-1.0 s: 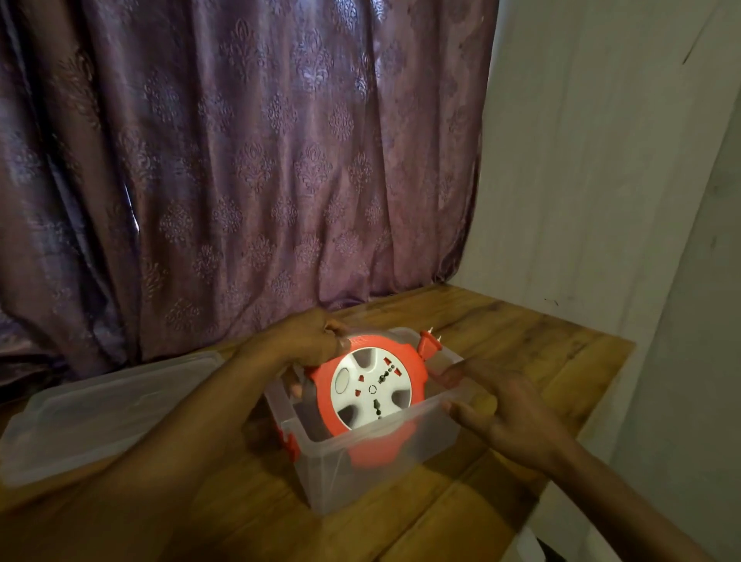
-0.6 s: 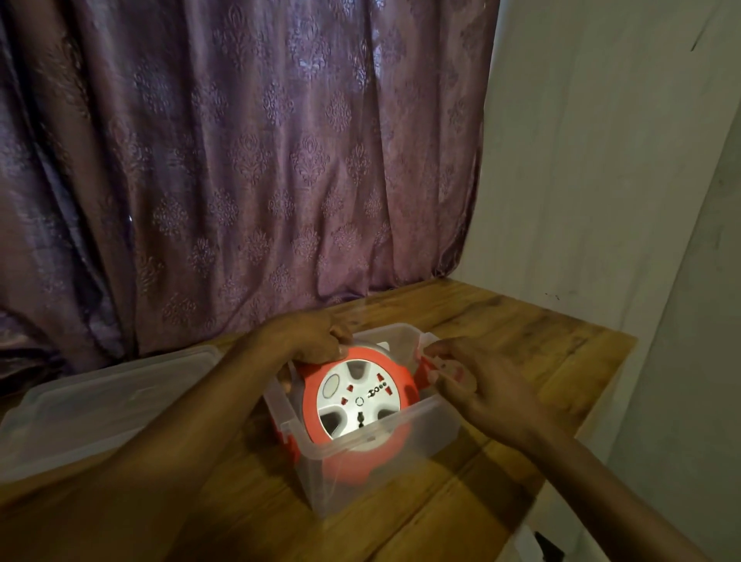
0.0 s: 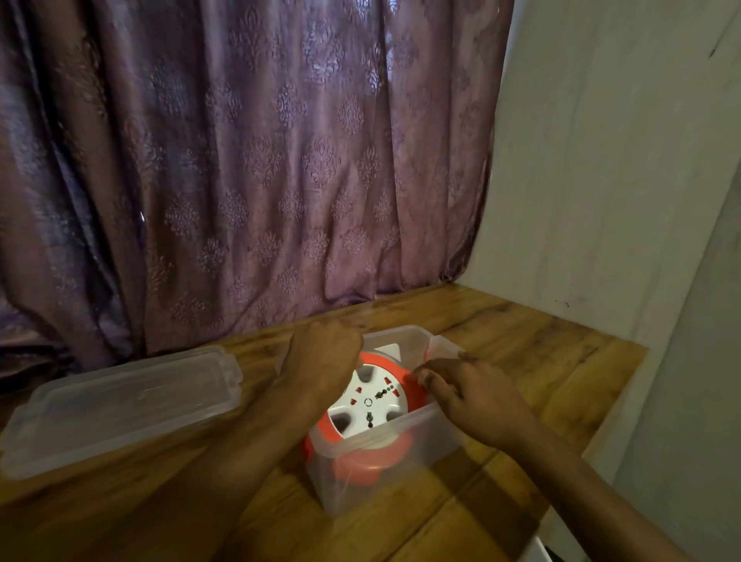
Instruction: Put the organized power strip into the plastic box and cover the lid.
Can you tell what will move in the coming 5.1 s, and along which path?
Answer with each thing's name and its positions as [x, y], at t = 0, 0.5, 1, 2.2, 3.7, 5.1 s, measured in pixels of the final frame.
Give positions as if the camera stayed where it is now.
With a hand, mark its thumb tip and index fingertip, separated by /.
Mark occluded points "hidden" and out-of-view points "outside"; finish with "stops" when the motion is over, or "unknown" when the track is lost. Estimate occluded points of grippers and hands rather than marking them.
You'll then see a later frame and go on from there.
orange and white round power strip reel: [368, 411] [345, 405] stops
clear plastic box with orange latches: [382, 436] [382, 436] [382, 436] [382, 436] [382, 436] [367, 429]
clear plastic lid: [123, 408] [123, 408] [125, 397] [390, 331] [379, 362] [375, 365]
left hand: [354, 360]/[343, 354] [242, 367]/[238, 361] [220, 403]/[217, 374] [292, 318]/[294, 311] [295, 347]/[300, 345] [271, 369]/[282, 358]
right hand: [422, 367]/[411, 375] [416, 352]/[406, 350] [407, 348]/[400, 334] [467, 304]/[468, 318] [341, 354]/[341, 315] [301, 363]/[289, 345]

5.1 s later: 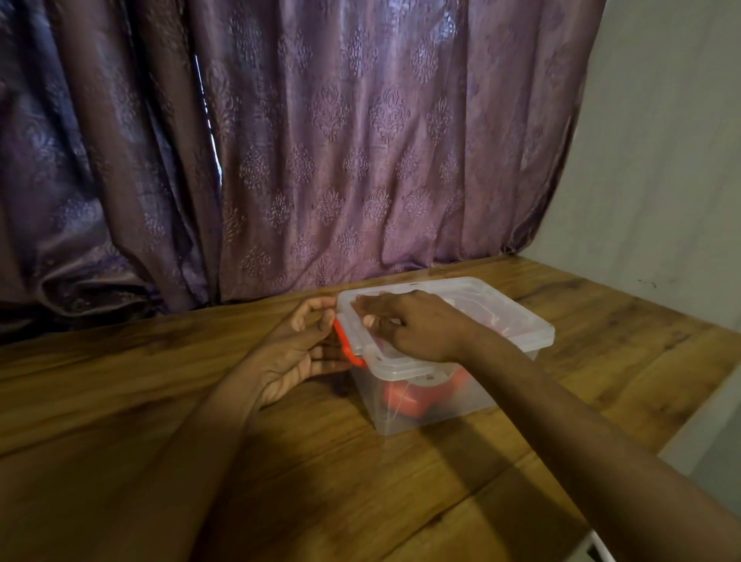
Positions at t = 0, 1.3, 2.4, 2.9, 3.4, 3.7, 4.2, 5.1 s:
orange and white round power strip reel: [423, 377] [423, 377] [423, 377] [423, 377] [423, 377] [397, 335] [335, 268] [327, 277]
clear plastic box with orange latches: [440, 380] [431, 369] [414, 362] [413, 362] [426, 364] [414, 357] [351, 285] [341, 281]
clear plastic lid: [442, 323] [422, 320] [417, 316] [415, 317] [431, 316] [415, 309] [349, 249] [337, 253]
left hand: [335, 321]/[344, 312] [337, 299]/[339, 307] [496, 363]/[496, 296] [499, 363]/[496, 300] [418, 289]/[384, 251] [342, 310]/[325, 318] [306, 264]/[286, 264] [309, 273]/[276, 278]
right hand: [365, 316]/[352, 299] [463, 268]/[451, 256] [496, 309]/[498, 313] [502, 306]/[504, 308] [496, 316]/[507, 326] [484, 322]/[487, 326] [408, 252]/[409, 255] [413, 257]/[413, 258]

